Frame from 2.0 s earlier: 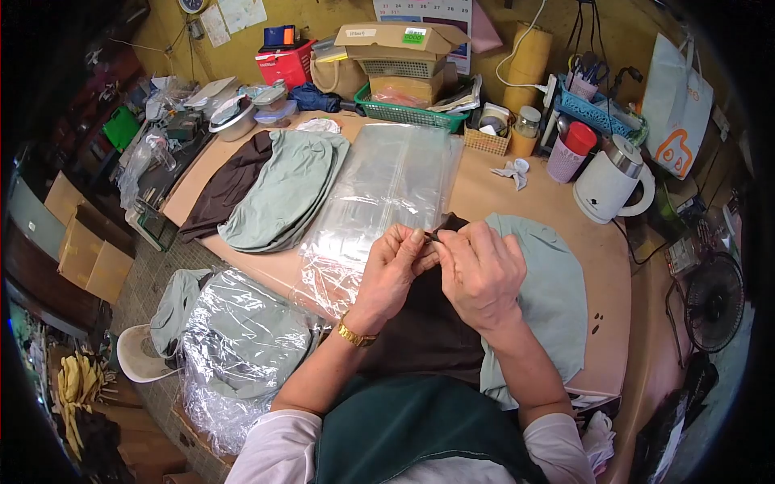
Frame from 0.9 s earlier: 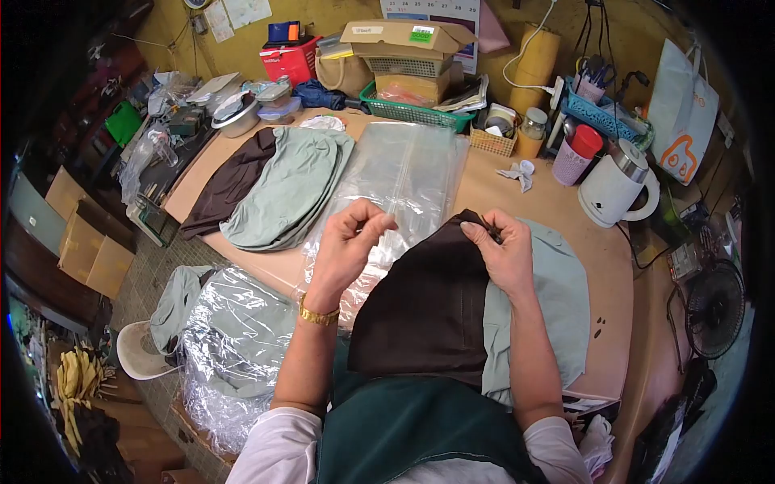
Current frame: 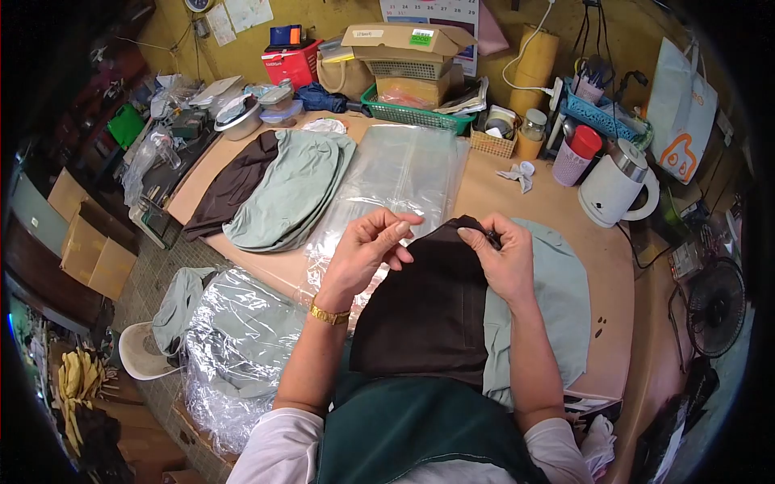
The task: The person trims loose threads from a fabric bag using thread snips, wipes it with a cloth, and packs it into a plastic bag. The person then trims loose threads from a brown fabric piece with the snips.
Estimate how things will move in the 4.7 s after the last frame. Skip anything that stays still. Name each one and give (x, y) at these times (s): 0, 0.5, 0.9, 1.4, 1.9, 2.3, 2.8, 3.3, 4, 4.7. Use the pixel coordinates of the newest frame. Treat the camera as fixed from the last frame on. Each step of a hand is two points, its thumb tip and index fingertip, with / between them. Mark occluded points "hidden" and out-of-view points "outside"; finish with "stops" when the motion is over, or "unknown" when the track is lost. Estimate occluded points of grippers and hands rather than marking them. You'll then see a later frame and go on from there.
dark brown fabric piece: (429, 307) (431, 309) (430, 308) (431, 306) (434, 304) (434, 305) (425, 304) (491, 298) (483, 292) (481, 292)
small black thread snips: (494, 238) (501, 236) (508, 234) (507, 232) (506, 230) (509, 228) (482, 219) (481, 220) (480, 221) (458, 243)
left hand: (408, 221)/(406, 236) (263, 198)/(283, 214) (400, 241)/(399, 244) (413, 240)/(409, 233) (397, 230)/(403, 233) (352, 226)/(356, 226) (411, 235)/(400, 231) (426, 250)/(412, 262) (419, 243)/(421, 257) (420, 233)/(425, 247)
right hand: (460, 229)/(476, 242) (468, 223)/(484, 238) (477, 222)/(492, 238) (476, 219)/(494, 237) (476, 217)/(493, 235) (480, 216)/(496, 234) (454, 209)/(461, 217) (513, 246)/(522, 240) (463, 218)/(473, 211) (452, 248)/(459, 240)

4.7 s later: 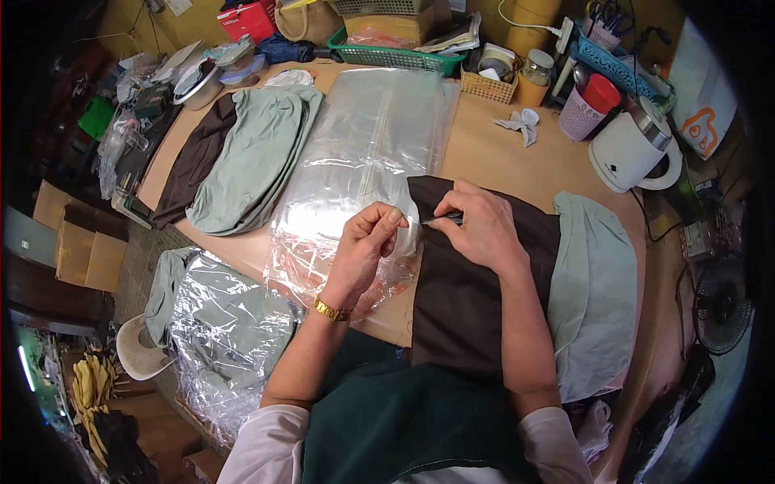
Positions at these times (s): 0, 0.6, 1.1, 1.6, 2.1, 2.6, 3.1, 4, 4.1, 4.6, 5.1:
dark brown fabric piece: (475, 283) (478, 287) (478, 268) (481, 259) (488, 282) (489, 284) (473, 269) (481, 273) (484, 264) (486, 268) (485, 272)
small black thread snips: (446, 218) (450, 216) (491, 183) (519, 177) (458, 208) (453, 208) (493, 177) (464, 192) (497, 179) (497, 181) (459, 199)
left hand: (395, 210)/(402, 227) (394, 205)/(402, 223) (436, 206)/(421, 193) (423, 209)/(423, 214) (422, 205)/(426, 214) (425, 208)/(430, 218) (402, 182)/(382, 168) (398, 178)/(402, 193) (428, 199)/(423, 203) (414, 198)/(421, 206) (419, 200)/(424, 211)
right hand: (438, 225)/(448, 214) (440, 223)/(455, 203) (472, 178)/(487, 180) (499, 166)/(512, 173) (454, 215)/(464, 199) (455, 217)/(468, 206) (484, 176)/(494, 175) (458, 192)/(470, 180) (477, 170)/(486, 170) (479, 177)/(488, 160) (457, 206)/(462, 193)

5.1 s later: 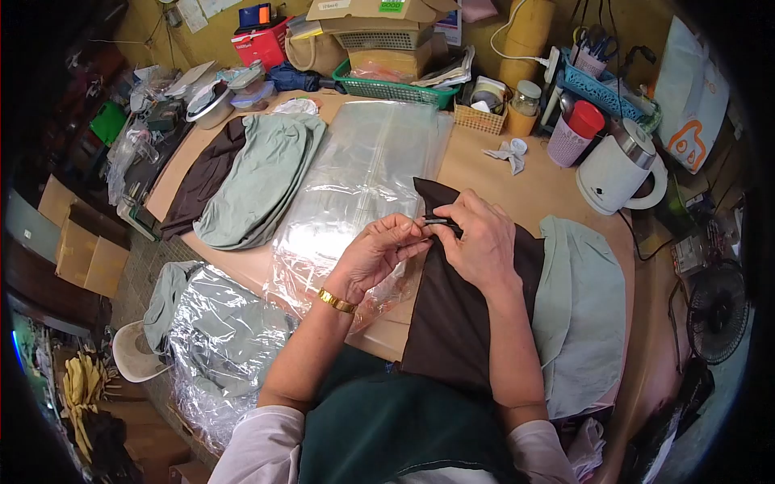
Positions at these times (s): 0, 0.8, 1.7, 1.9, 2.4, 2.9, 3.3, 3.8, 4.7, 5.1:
small black thread snips: (441, 221) (521, 207) (512, 200) (493, 203) (458, 224) (475, 211) (503, 198) (511, 201) (439, 243) (446, 230)
left hand: (405, 222)/(410, 232) (427, 231)/(423, 242) (430, 224)/(428, 229) (424, 221)/(426, 226) (429, 221)/(429, 227) (403, 191)/(400, 188) (330, 228)/(331, 244) (449, 252)/(436, 253) (411, 234)/(414, 246) (404, 221)/(409, 236)
right hand: (439, 228)/(444, 216) (513, 190)/(518, 198) (498, 187)/(510, 191) (481, 195)/(498, 178) (455, 229)/(461, 219) (472, 211)/(484, 207) (496, 193)/(506, 197) (500, 191)/(509, 200) (439, 253)/(432, 245) (448, 239)/(441, 222)

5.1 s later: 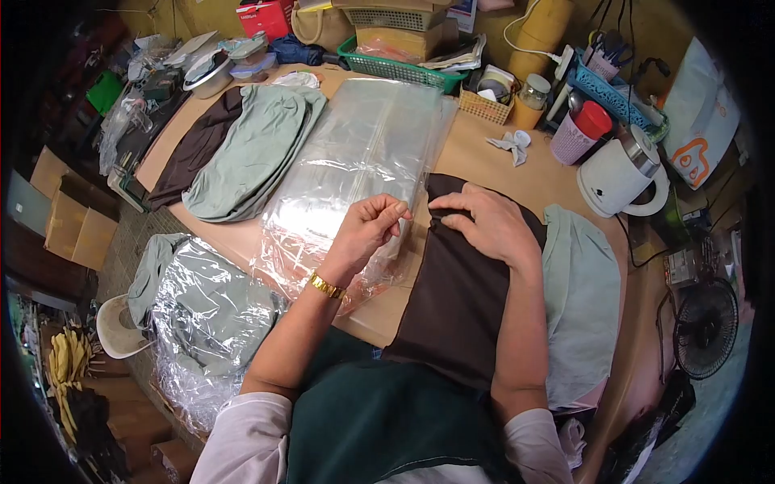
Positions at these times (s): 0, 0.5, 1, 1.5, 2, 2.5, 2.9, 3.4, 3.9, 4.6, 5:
dark brown fabric piece: (470, 281) (467, 278) (471, 271) (463, 269) stops
small black thread snips: (446, 214) (471, 195) (488, 182) (472, 215) (448, 241) (440, 243) (445, 242) (485, 222) (437, 250) (449, 241) (472, 227)
left hand: (403, 202)/(407, 218) (389, 184)/(396, 188) (394, 252)/(382, 268) (423, 227)/(416, 230) (394, 243)/(385, 250) (407, 229)/(401, 240) (415, 231)/(407, 240) (406, 252)/(398, 258) (409, 245)/(402, 254) (398, 232)/(390, 243) (434, 232)/(425, 219)
right hand: (448, 224)/(441, 206) (455, 204)/(457, 187) (480, 179)/(491, 175) (465, 208)/(469, 204) (436, 245)/(440, 228) (438, 249)/(447, 235) (441, 244)/(451, 232) (472, 218)/(484, 210) (433, 256)/(446, 248) (439, 251)/(455, 236) (469, 231)/(480, 224)

